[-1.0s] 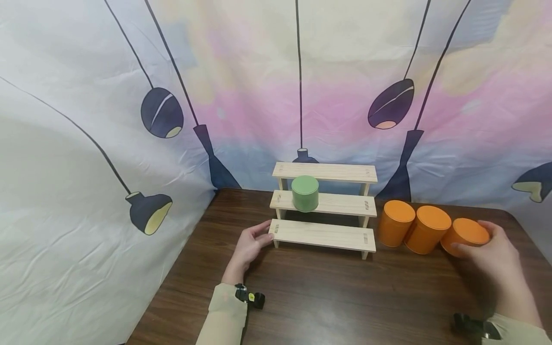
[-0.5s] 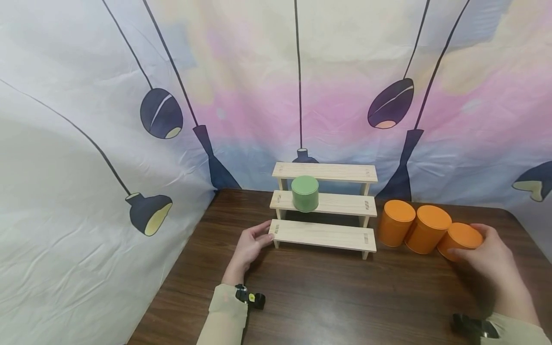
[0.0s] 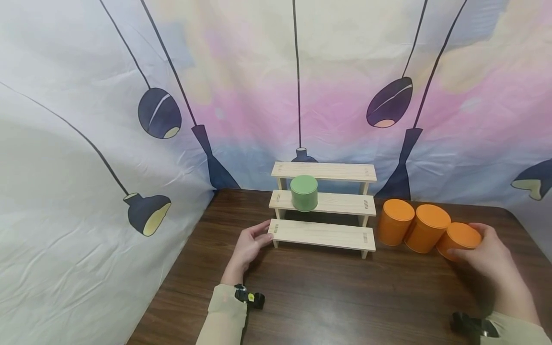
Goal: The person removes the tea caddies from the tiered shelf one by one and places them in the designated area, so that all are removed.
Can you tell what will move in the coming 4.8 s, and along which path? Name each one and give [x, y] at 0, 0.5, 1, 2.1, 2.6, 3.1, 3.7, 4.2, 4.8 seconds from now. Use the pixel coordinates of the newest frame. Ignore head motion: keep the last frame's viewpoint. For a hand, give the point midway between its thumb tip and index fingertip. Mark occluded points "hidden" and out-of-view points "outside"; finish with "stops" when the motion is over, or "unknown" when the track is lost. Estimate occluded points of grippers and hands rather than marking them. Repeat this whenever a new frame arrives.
right hand: [459, 237] [458, 238] [457, 237] [470, 225] [460, 199] [360, 203] [302, 192] [297, 192] [297, 193]

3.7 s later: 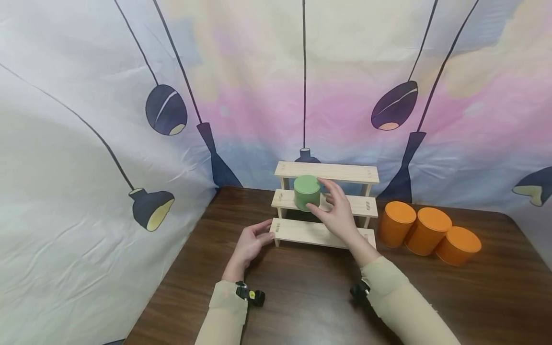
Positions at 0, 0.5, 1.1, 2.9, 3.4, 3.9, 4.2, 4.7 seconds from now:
green tea caddy: [307, 193] [307, 192] [307, 193] [485, 240] [514, 246] [518, 251] [503, 254] hidden
right hand: [305, 192] [300, 192] [300, 193] [491, 238] [524, 241] [529, 246] [511, 249] unknown

